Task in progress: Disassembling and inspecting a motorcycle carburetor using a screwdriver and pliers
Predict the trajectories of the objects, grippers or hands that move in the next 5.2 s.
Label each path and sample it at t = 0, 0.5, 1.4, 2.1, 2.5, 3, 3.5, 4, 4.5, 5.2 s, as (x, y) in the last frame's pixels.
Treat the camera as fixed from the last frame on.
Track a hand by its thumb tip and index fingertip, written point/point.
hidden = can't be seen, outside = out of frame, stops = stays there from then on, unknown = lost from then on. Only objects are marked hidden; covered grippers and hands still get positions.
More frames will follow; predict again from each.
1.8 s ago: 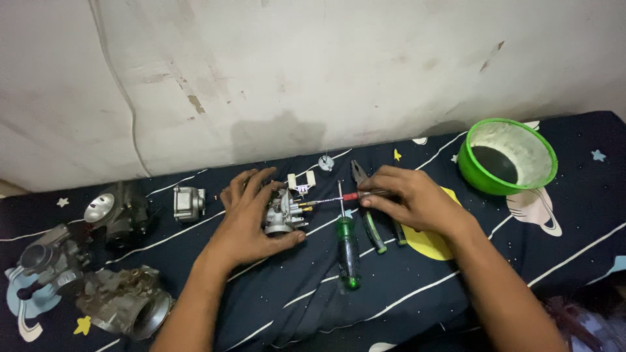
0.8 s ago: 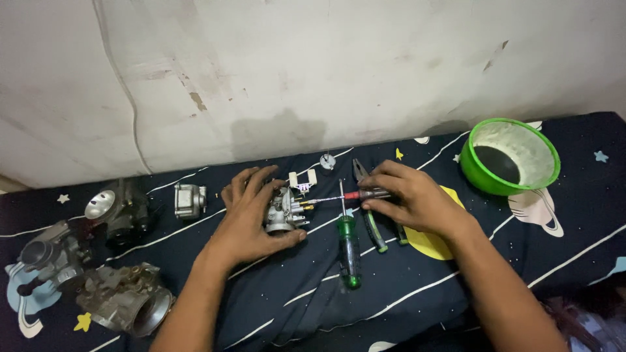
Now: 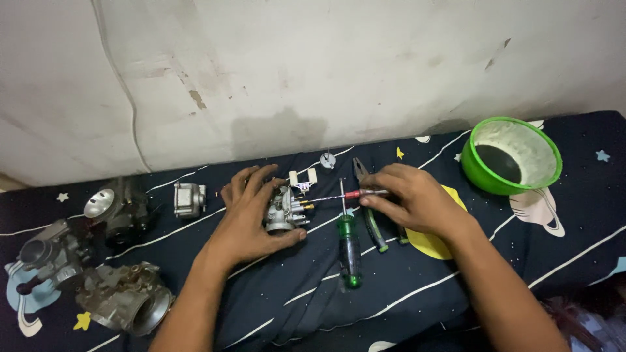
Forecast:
red screwdriver with clear handle: (352, 195) (356, 193) (375, 169) (385, 210) (369, 218) (361, 217) (356, 228) stops
right hand: (361, 201)/(361, 188) (365, 201)/(365, 186) (390, 175)/(391, 165) (382, 208)/(376, 199) (360, 225)/(358, 214) (352, 225)/(353, 212) (353, 219)/(353, 215) (319, 203)/(324, 203) (304, 202)/(312, 206) (305, 200)/(314, 209)

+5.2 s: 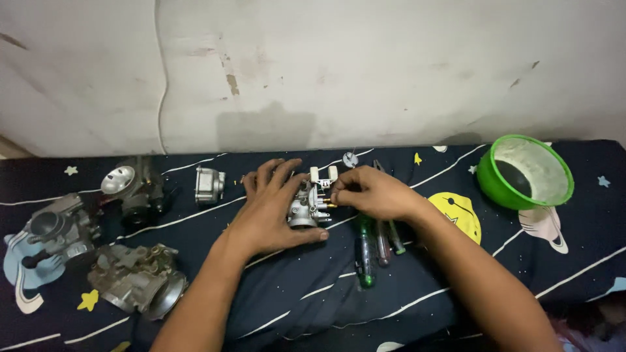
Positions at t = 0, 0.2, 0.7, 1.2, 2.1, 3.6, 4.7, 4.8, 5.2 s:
pliers with green and black handles: (393, 233) (393, 233) (393, 233) (393, 233) (393, 233) (393, 233) (393, 233) (393, 233) (395, 187)
small brass pilot jet: (328, 198) (329, 198) (324, 179) (274, 164) hidden hidden hidden hidden hidden
left hand: (325, 241)/(307, 182) (324, 241)/(306, 180) (315, 242)/(291, 171) (265, 171)/(240, 152) (205, 141)/(197, 148) (299, 195)/(278, 164) (334, 247)/(316, 180) (335, 251)/(318, 177) (333, 240)/(316, 177)
right hand: (331, 196)/(339, 205) (339, 196)/(345, 201) (330, 176)/(333, 175) (271, 165)/(275, 162) (244, 171)/(246, 169) (309, 175)/(316, 170) (382, 206)/(396, 189) (382, 210)/(399, 189) (390, 215)/(397, 185)

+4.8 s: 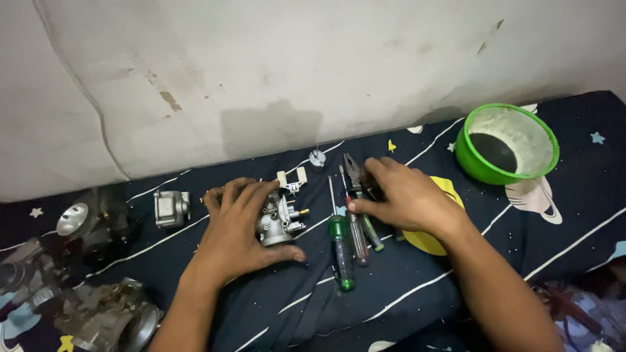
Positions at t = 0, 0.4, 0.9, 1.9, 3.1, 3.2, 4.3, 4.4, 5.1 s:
silver carburetor body: (277, 220) (276, 219) (277, 220) (265, 201) (258, 193) (257, 194) (259, 197) (259, 197) (261, 202)
pliers with green and black handles: (358, 184) (359, 185) (362, 186) (377, 161) (318, 183) (318, 183) (306, 195) (307, 194) (312, 194)
long brass main jet: (303, 212) (303, 212) (303, 211) (285, 186) (273, 174) (273, 173) hidden hidden hidden
left hand: (303, 262)/(278, 185) (301, 251)/(276, 185) (303, 253)/(273, 186) (290, 227)/(246, 171) (282, 216)/(230, 169) (284, 216)/(230, 169) (289, 219)/(232, 170) (289, 219)/(231, 172) (293, 223)/(235, 176)
right hand: (350, 210)/(368, 184) (359, 215)/(366, 179) (360, 235)/(368, 177) (398, 168)/(386, 166) (326, 202)/(334, 203) (325, 201)/(333, 203) (312, 216)/(320, 207) (315, 216)/(320, 205) (321, 218)/(319, 185)

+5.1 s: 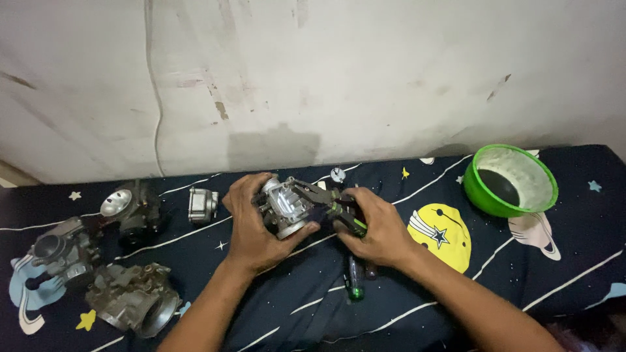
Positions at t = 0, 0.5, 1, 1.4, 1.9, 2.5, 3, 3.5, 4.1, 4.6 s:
silver carburetor body: (285, 207) (287, 208) (294, 218) (293, 216) (290, 213) (296, 217) (299, 222) stops
pliers with green and black handles: (334, 203) (341, 203) (345, 210) (342, 203) (355, 187) (368, 197) (383, 215) (380, 218) (378, 216) (394, 270)
long brass main jet: hidden hidden hidden hidden (305, 199) (316, 206) (321, 214) stops
left hand: (315, 227)/(271, 178) (315, 243)/(280, 181) (313, 260)/(295, 188) (312, 252)/(292, 189) (310, 247)/(286, 183) (312, 251)/(291, 189) (314, 254)/(296, 192) (317, 253)/(298, 193) (319, 255)/(301, 194) (313, 251)/(298, 191)
right hand: (338, 227)/(340, 197) (345, 222)/(347, 197) (351, 221)/(352, 190) (347, 217)/(351, 203) (358, 211)/(364, 200) (369, 221)/(379, 198) (380, 236)/(402, 226) (377, 237)/(402, 229) (376, 232)/(399, 221) (323, 224)/(323, 216)

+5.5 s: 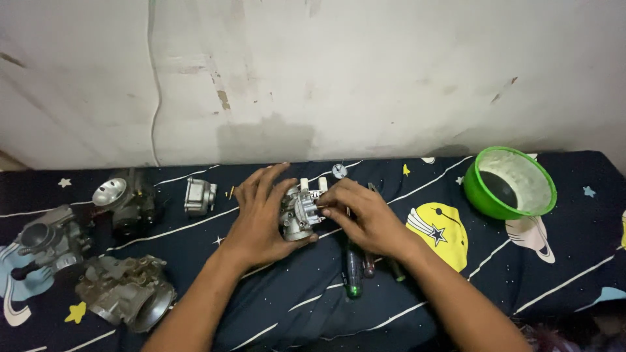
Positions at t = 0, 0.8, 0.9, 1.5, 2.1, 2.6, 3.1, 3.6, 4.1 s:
right hand: (322, 212)/(318, 207) (327, 208)/(325, 205) (326, 210)/(324, 206) (328, 208)/(327, 205) (326, 212)/(323, 199) (328, 209)/(325, 204) (330, 206)/(327, 194) (329, 208)/(323, 201) (329, 210)/(325, 195)

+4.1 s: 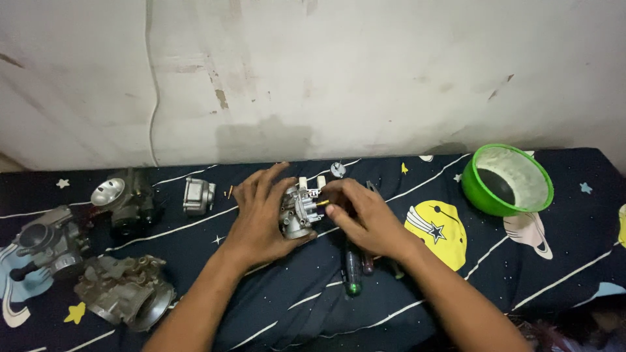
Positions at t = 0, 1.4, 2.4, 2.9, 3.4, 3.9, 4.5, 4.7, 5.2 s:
long brass main jet: (323, 203) (328, 198) (327, 197) (316, 192) (257, 182) (221, 188) (218, 188) hidden hidden
left hand: (311, 236)/(296, 182) (310, 242)/(293, 182) (313, 251)/(299, 189) (308, 242)/(286, 182) (196, 156)/(194, 159) (165, 153)/(168, 160) (148, 153)/(154, 160) (144, 153)/(154, 160) (152, 154)/(157, 163)
right hand: (328, 208)/(324, 193) (333, 194)/(328, 191) (330, 196)/(327, 193) (319, 191)/(317, 184) (261, 177)/(261, 177) (215, 179)/(224, 182) stops

